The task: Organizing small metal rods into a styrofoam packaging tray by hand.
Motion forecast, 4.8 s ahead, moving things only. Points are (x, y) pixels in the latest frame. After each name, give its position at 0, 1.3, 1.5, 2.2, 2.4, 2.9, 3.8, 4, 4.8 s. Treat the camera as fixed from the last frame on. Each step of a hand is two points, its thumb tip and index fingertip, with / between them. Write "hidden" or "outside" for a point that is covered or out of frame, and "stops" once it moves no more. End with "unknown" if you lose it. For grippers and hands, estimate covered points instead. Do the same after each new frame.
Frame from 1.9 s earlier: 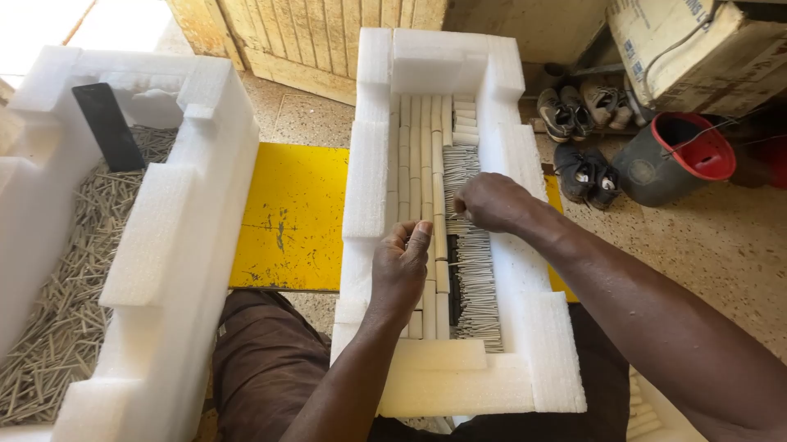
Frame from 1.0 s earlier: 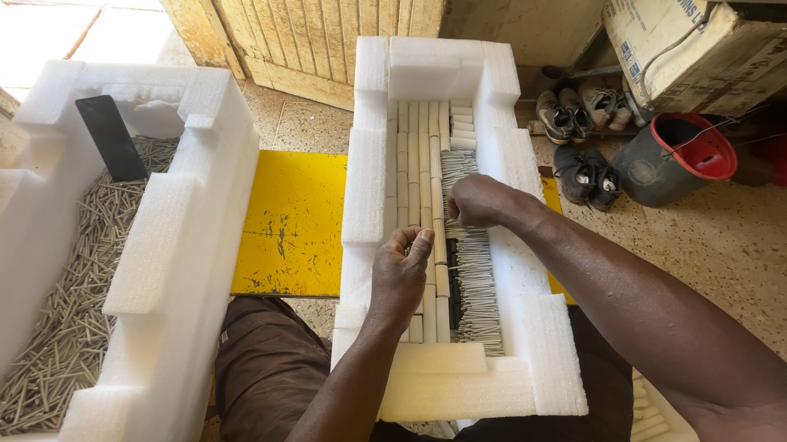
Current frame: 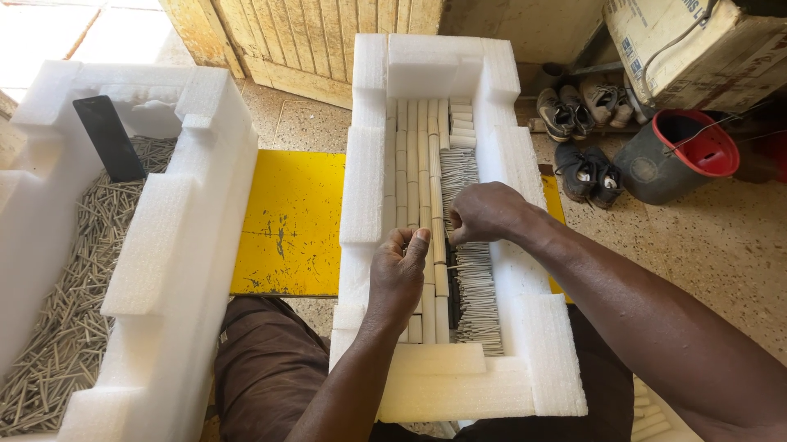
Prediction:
single thin grey metal rod: hidden (457, 266) (454, 260) (538, 257) (499, 248) (500, 250) (482, 223) hidden hidden
left hand: (424, 231)/(428, 242) (421, 236)/(428, 242) (422, 237)/(428, 243) (450, 227)/(446, 213) (454, 240)/(446, 214) (445, 242)/(439, 220) (445, 227)/(441, 215) (446, 234)/(440, 215) (442, 236)/(435, 219)
right hand: (459, 236)/(466, 236) (479, 255)/(486, 262) (475, 254)/(477, 259) (523, 251)/(527, 249) (514, 257)/(516, 258) (513, 259)/(516, 262) (502, 232)/(498, 247) (484, 197)/(485, 211) (455, 196)/(454, 201)

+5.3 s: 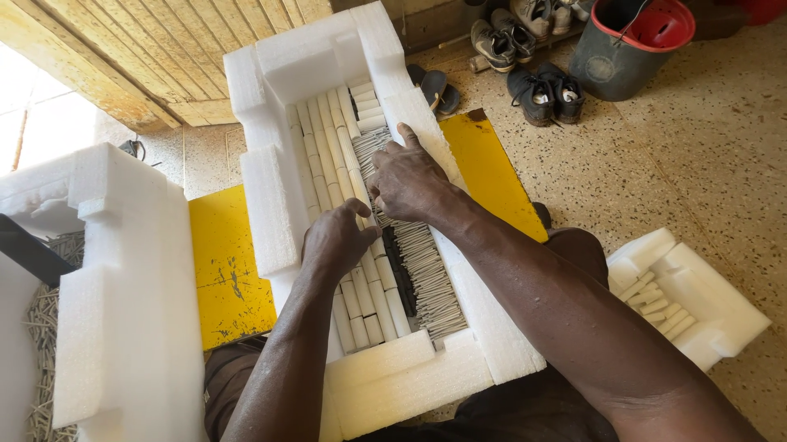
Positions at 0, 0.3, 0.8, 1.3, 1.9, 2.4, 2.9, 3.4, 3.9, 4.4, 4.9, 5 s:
left hand: (376, 236)/(368, 219) (376, 236)/(367, 219) (374, 234)/(366, 219) (375, 235)/(367, 219) (376, 233)/(368, 218) (377, 234)/(370, 218) (373, 223)/(370, 219) (376, 213)/(380, 214) (377, 208)/(378, 216) (379, 207)/(379, 208) (374, 237)/(373, 226) (376, 240)/(375, 226)
right hand: (377, 196)/(383, 198) (384, 196)/(387, 200) (385, 203)/(387, 209) (387, 198)/(388, 199) (388, 198)/(390, 200) (391, 199)/(393, 204) (392, 190)/(395, 195) (391, 165)/(393, 168) (392, 160)/(392, 162) (392, 162)/(392, 165) (393, 190)/(397, 199) (394, 197)/(397, 207)

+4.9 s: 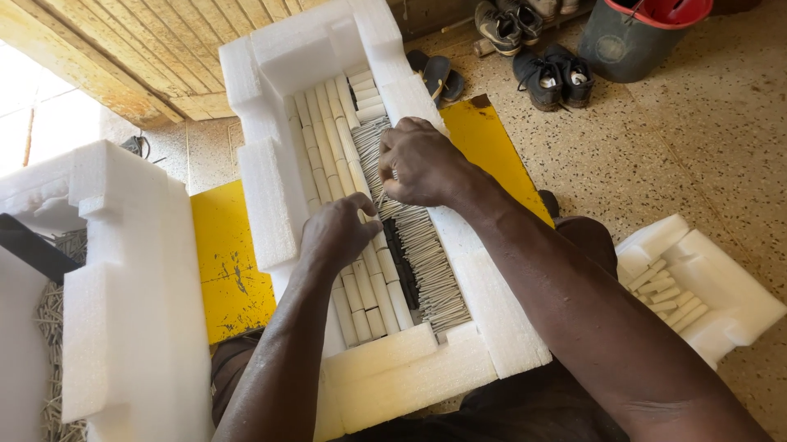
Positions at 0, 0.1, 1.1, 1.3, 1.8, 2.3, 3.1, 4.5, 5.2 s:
left hand: (374, 229)/(373, 218) (376, 232)/(375, 218) (376, 231)/(372, 218) (376, 231)/(372, 216) (379, 227)/(381, 225) (384, 234)/(381, 239) (374, 219)/(377, 221) (369, 213)/(369, 211) (370, 215)/(370, 212)
right hand: (392, 180)/(396, 190) (394, 188)/(397, 198) (382, 194)/(388, 195) (387, 194)/(391, 196) (384, 189)/(388, 194) (380, 172)/(384, 173) (383, 168)/(387, 172) (399, 202)/(402, 202) (408, 191)/(406, 193)

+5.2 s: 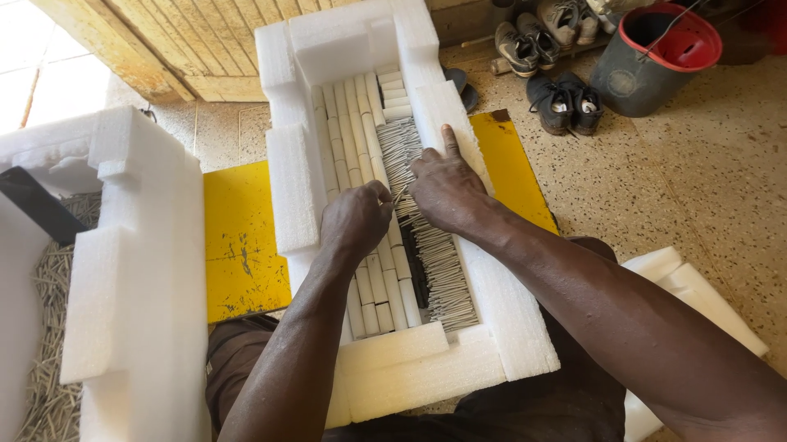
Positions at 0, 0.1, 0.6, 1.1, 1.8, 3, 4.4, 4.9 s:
left hand: (389, 209)/(388, 207) (389, 209)/(389, 206) (388, 205)/(390, 204) (390, 206)/(391, 204) (393, 198)/(391, 198) (374, 172)/(379, 177) stops
right hand: (428, 190)/(425, 192) (430, 182)/(426, 184) (432, 177)/(430, 176) (432, 183)/(429, 179) (429, 185)/(426, 185) (413, 176)/(410, 193) (426, 191)/(423, 189) (417, 186)/(415, 186)

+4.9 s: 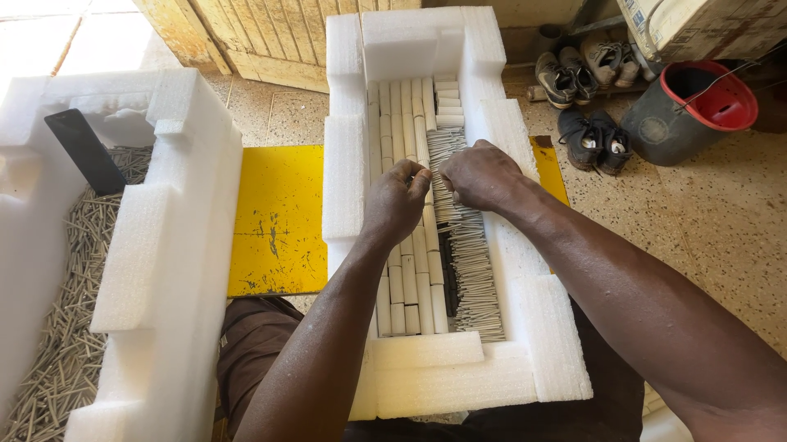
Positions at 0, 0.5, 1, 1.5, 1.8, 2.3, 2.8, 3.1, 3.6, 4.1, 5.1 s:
handful of small grey metal rods: hidden (380, 206) (332, 308) (319, 334) (321, 342) (321, 338) (301, 343) (303, 336) (310, 337) (313, 333) (329, 332)
left hand: (426, 175)/(429, 180) (345, 151)/(392, 165) (282, 266)/(310, 270) (277, 294)/(289, 275) (291, 297)/(288, 268) (280, 301)/(308, 274) (232, 322)/(282, 312) (248, 319)/(283, 316) (265, 324)/(301, 307) (269, 318)/(302, 314) (297, 299)/(322, 285)
right hand: (460, 194)/(458, 193) (450, 171)/(446, 172) (365, 337)/(370, 318) (340, 364)/(335, 348) (317, 353)/(328, 326) (317, 357)/(309, 335) (315, 399)/(315, 365) (327, 371)/(321, 353) (332, 360)/(334, 336) (336, 351)/(332, 335) (372, 331)/(367, 314)

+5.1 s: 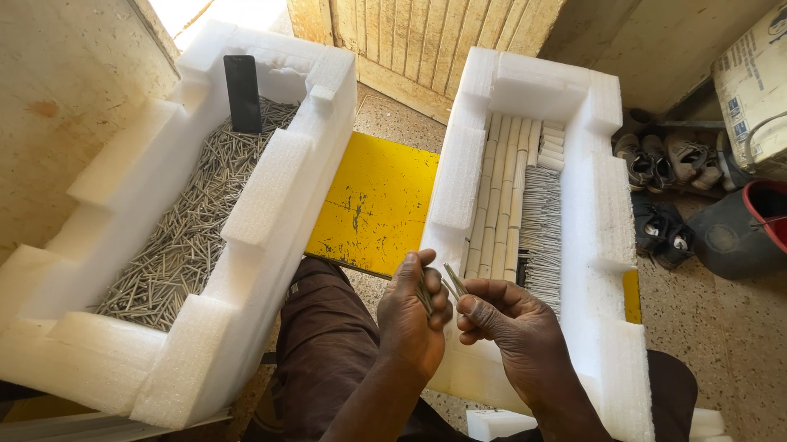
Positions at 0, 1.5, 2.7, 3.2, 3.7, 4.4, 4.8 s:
handful of small grey metal rods: (425, 296) hidden (402, 287) (407, 288) (408, 284) (444, 289) (437, 290)
small pinch of grey metal rods: (456, 285) (553, 239) (536, 218) (540, 218) hidden hidden hidden
left hand: (408, 258)/(429, 254) (418, 264)/(432, 266) (423, 267)/(435, 268) (427, 269)/(439, 270) (427, 264)/(441, 266) (404, 255)/(448, 238) (409, 256)/(444, 243)
right hand: (472, 305)/(463, 292) (572, 256)/(565, 245) (547, 211)/(542, 217) (551, 212)/(540, 216) (554, 198)/(549, 201) (464, 299)/(460, 273) (455, 294)/(467, 302)

